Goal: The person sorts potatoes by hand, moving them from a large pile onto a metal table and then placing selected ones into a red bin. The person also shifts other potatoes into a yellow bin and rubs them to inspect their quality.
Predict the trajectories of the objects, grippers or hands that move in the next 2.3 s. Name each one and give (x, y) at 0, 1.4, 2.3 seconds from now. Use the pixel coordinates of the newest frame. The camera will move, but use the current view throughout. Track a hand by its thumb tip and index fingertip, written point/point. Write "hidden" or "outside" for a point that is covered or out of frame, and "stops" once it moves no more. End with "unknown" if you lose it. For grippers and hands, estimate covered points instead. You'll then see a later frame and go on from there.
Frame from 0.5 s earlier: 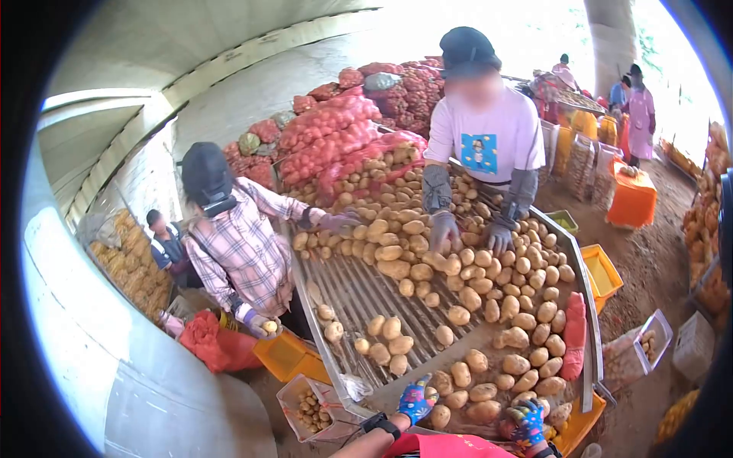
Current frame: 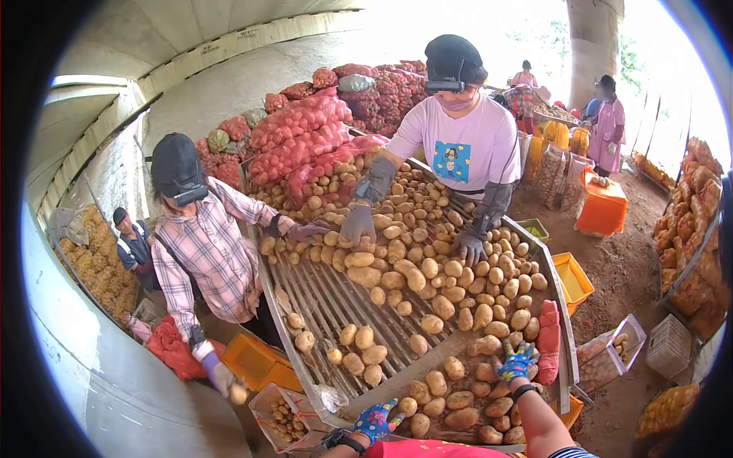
smooth tan potato: hidden (524, 410) (536, 396)
left hand: (403, 417)/(393, 401) (392, 413)/(385, 413) (391, 416)/(383, 413)
right hand: (494, 359)/(509, 342) (448, 428)/(457, 398) (540, 394)/(544, 380)

